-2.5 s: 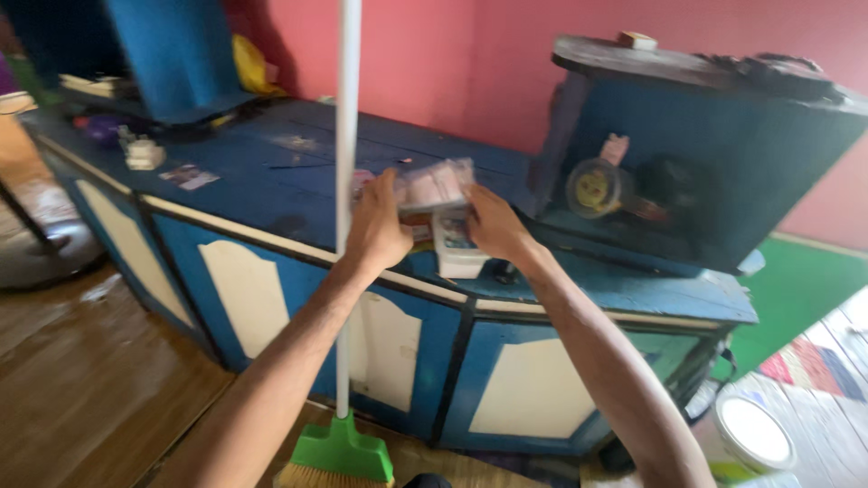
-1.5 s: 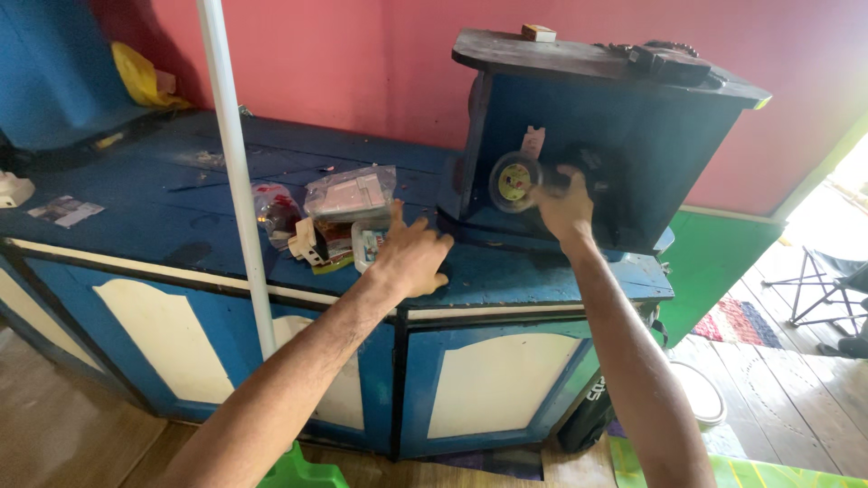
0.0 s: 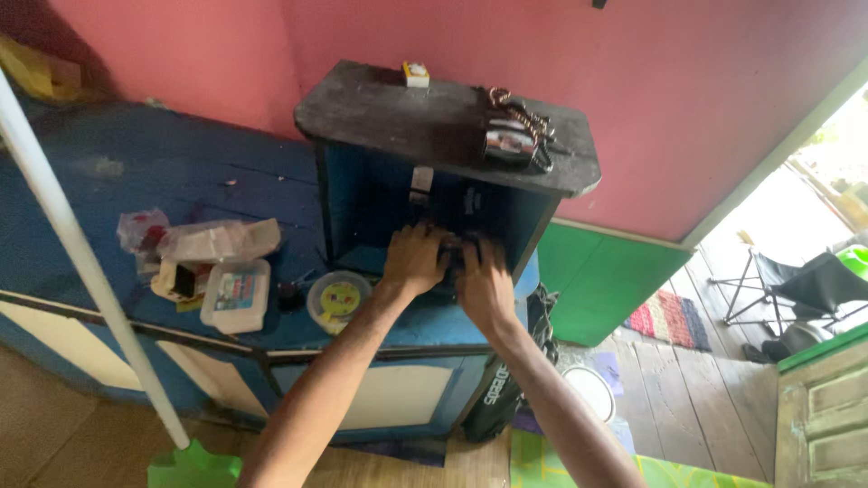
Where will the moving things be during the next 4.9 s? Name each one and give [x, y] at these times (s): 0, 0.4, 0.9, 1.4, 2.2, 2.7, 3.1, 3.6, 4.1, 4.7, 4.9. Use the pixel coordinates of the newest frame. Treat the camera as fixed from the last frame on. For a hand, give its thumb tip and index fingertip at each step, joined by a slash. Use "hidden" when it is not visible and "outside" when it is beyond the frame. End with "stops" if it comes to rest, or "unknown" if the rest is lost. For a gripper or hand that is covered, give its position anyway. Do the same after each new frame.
black pouch with white lettering: [464, 217] [460, 216] [455, 212] [423, 219] [410, 202] [406, 201] [394, 213] [383, 203] stops
left hand: [445, 253]/[441, 230] [449, 247]/[448, 225] [452, 250]/[449, 232] [418, 253]/[408, 235] [445, 271]/[452, 232] [429, 257]/[439, 221] [440, 251]/[453, 242] [439, 257]/[454, 246] [444, 290]/[454, 285] [433, 291]/[443, 280] [436, 284]/[443, 272]
right hand: [464, 274]/[468, 236] [460, 261]/[467, 216] [462, 251]/[464, 220] [432, 259]/[429, 229] [473, 236]/[481, 212] [482, 232]/[487, 222] [486, 233]/[489, 212] [486, 281]/[491, 268] [485, 284]/[484, 275] [469, 274]/[463, 257] [460, 268]/[462, 263]

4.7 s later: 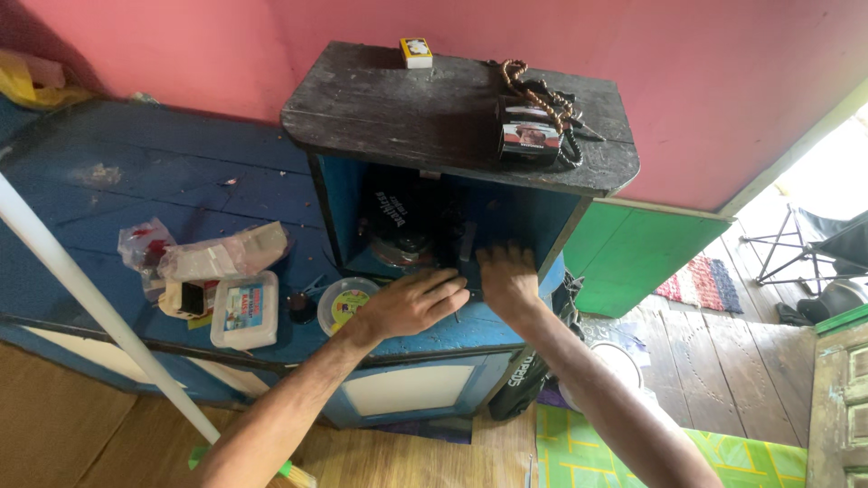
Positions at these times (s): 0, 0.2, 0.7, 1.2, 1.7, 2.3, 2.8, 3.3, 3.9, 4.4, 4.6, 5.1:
small white cardboard box: hidden hidden hidden hidden hidden hidden [455, 190] [426, 277] outside outside outside outside
bunch of dark pens: hidden hidden hidden hidden [330, 255] [400, 238] [402, 239] [402, 299] outside outside outside outside
left hand: [453, 301]/[464, 291] [456, 295]/[464, 286] [469, 280]/[484, 278] [431, 273]/[452, 268] [407, 251]/[404, 230] [419, 243]/[386, 209] [417, 243]/[383, 213] [423, 296]/[411, 236] outside outside outside outside
right hand: [490, 274]/[483, 255] [479, 264]/[482, 257] [476, 231]/[487, 236] [476, 249]/[476, 234] [420, 251]/[432, 209] [433, 184]/[435, 171] [467, 204]/[468, 174] [451, 298]/[447, 260] outside outside outside outside

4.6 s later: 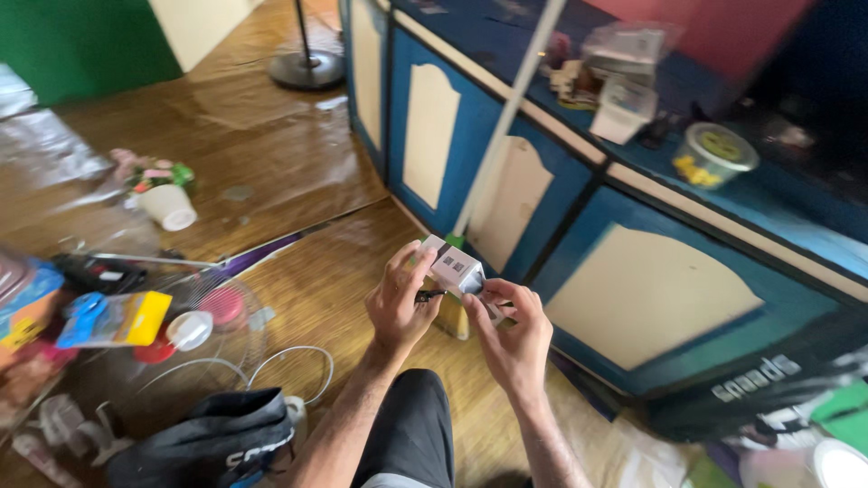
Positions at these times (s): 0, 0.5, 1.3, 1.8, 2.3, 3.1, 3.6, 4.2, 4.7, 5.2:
small white cardboard box: [454, 267] [379, 268] [347, 271] [334, 264] [324, 269] [310, 268] [325, 274] [330, 269] [335, 269] [347, 253]
bunch of dark pens: [425, 296] [359, 294] [331, 276] [316, 288] [307, 292] [295, 292] [303, 291] [285, 287] [303, 296] [319, 293]
left hand: [442, 283]/[430, 251] [375, 284]/[356, 253] [345, 282]/[336, 255] [336, 282]/[316, 258] [325, 289]/[306, 258] [304, 288]/[293, 261] [317, 292]/[306, 263] [303, 280]/[320, 287] [307, 267]/[319, 291] [321, 256]/[345, 279]
right hand: [468, 300]/[487, 284] [388, 294]/[401, 294] [321, 320]/[316, 297] [353, 275]/[349, 269] [353, 282]/[348, 278] [325, 288]/[325, 276] [339, 277]/[338, 271] [353, 251]/[350, 249] [350, 255]/[351, 259] [358, 220]/[361, 246]

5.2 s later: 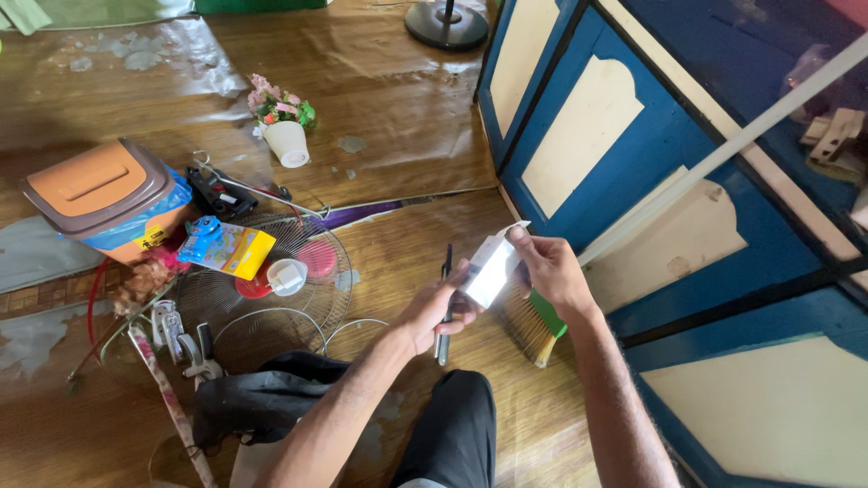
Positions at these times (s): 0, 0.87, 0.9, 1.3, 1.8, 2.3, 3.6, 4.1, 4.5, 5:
small white cardboard box: [488, 268] [486, 251] [487, 251] [483, 257] [486, 263] [486, 272] [492, 264] [491, 277] [494, 277] [478, 276]
bunch of dark pens: [445, 305] [452, 295] [451, 295] [450, 259] [449, 264] [471, 290] [462, 288] [473, 275] [472, 272] [452, 272]
left hand: [461, 265]/[476, 296] [458, 245]/[483, 270] [457, 245]/[483, 271] [480, 268]/[468, 241] [468, 256]/[466, 252] [465, 280]/[477, 263] [471, 270]/[469, 263] [477, 274]/[482, 263] [500, 292]/[486, 264] [468, 298]/[463, 264]
right hand: [514, 234]/[504, 263] [508, 271]/[507, 246] [507, 270]/[505, 247] [488, 288]/[492, 279] [492, 289]/[482, 277] [502, 284]/[508, 266] [523, 271]/[520, 276] [502, 296]/[492, 283] [491, 297]/[491, 281] [510, 285]/[511, 270]

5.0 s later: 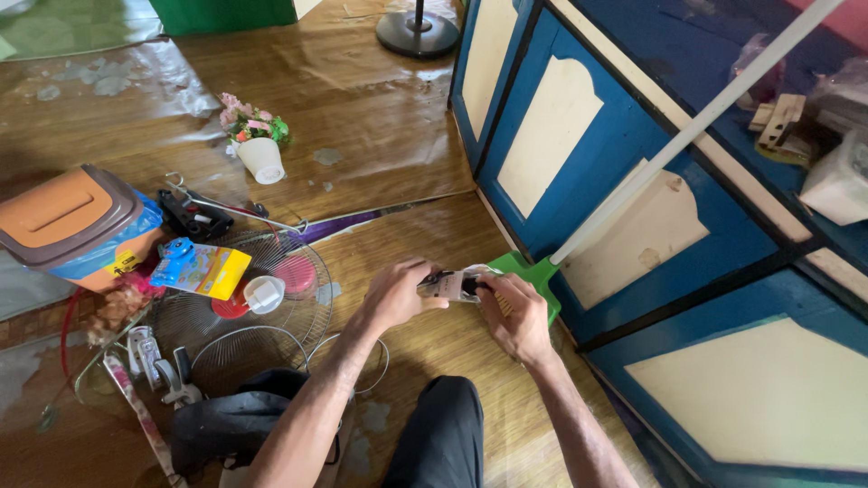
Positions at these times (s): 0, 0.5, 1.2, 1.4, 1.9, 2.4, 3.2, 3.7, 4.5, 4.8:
small white cardboard box: [454, 285] [461, 279] [463, 275] [440, 266] [436, 252] [456, 239] [451, 242] [459, 251] [466, 263] [472, 259]
small white bottle with black cap: hidden hidden [487, 284] [482, 283] [506, 264] [512, 268] [504, 291] [499, 306] [507, 313] [513, 307]
bunch of dark pens: [430, 282] [435, 282] [438, 277] [410, 275] [417, 272] [463, 308] [481, 318] [485, 333] [496, 338] [504, 340]
left hand: [447, 307]/[441, 273] [424, 279]/[440, 262] [432, 281]/[444, 258] [412, 266]/[420, 247] [455, 279]/[436, 260] [481, 265]/[477, 257] [484, 260]/[472, 258] [487, 271]/[494, 287] [483, 287]/[503, 292] [492, 282]/[512, 291]
right hand: [485, 292]/[485, 277] [487, 294]/[494, 272] [480, 296]/[485, 273] [493, 294]/[497, 283] [529, 254]/[525, 271] [525, 241]/[531, 259] [497, 280]/[512, 285] [520, 313]/[513, 284] [549, 324]/[544, 306] [546, 322]/[532, 300]

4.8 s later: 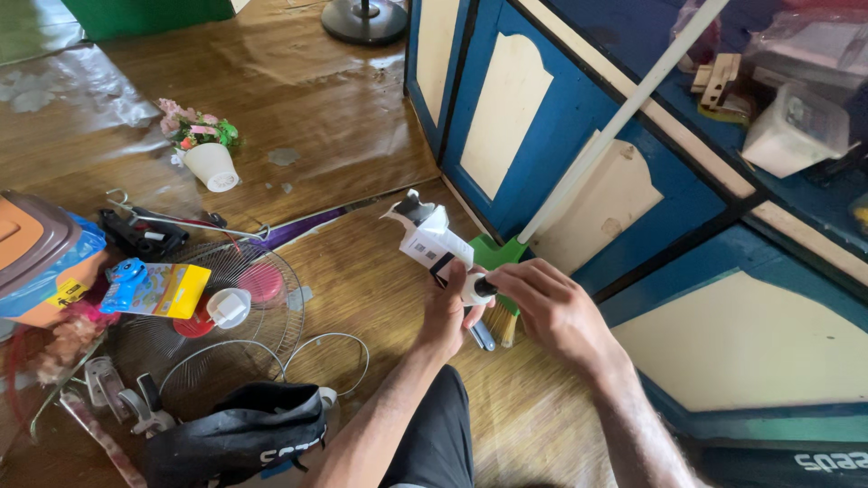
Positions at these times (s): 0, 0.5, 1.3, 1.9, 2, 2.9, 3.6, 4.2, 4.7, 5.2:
small white cardboard box: [433, 244] [428, 242] [433, 240] [434, 236] [434, 235] [425, 236] [409, 236] [374, 239] [353, 237] [351, 282]
small white bottle with black cap: [476, 287] [476, 283] [483, 284] [483, 277] [484, 276] [474, 278] [455, 277] [411, 279] [400, 263] [367, 272]
bunch of dark pens: [471, 320] [468, 319] [475, 319] [478, 316] [479, 315] [464, 315] [447, 314] [395, 303] [340, 270] [326, 310]
left hand: [454, 265]/[475, 271] [455, 257]/[467, 261] [466, 259]/[460, 253] [464, 250]/[468, 251] [463, 249]/[467, 252] [454, 252]/[451, 248] [439, 254]/[435, 250] [399, 260]/[387, 242] [376, 264]/[354, 250] [365, 308]/[331, 291]
right hand: [508, 298]/[492, 279] [522, 271]/[512, 255] [514, 269]/[505, 256] [518, 257]/[508, 243] [527, 254]/[517, 237] [498, 284]/[488, 259] [464, 284]/[467, 261] [415, 290]/[420, 260] [419, 259]/[427, 241] [385, 281]/[378, 249]

